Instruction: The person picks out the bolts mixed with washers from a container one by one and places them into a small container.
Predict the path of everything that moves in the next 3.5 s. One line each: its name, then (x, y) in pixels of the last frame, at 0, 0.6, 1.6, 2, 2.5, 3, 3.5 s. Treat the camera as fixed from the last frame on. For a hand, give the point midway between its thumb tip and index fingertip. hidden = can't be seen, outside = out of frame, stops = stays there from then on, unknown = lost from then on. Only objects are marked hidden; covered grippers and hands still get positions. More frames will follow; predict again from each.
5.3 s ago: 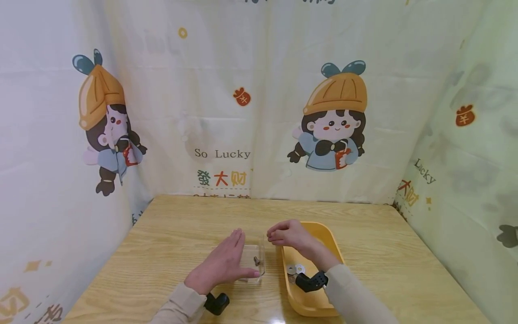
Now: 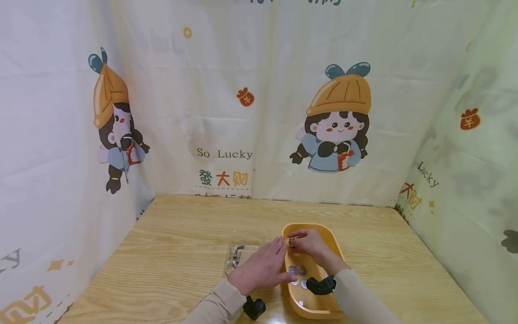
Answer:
small metal bolt: (291, 242) (292, 240) (277, 238) (266, 240) (256, 245) (251, 249) (244, 260)
left hand: (292, 263) (289, 258) (264, 252) (254, 253) (244, 256) stops
right hand: (290, 244) (291, 238) (275, 234) (264, 238) (253, 243) (247, 247) (246, 249)

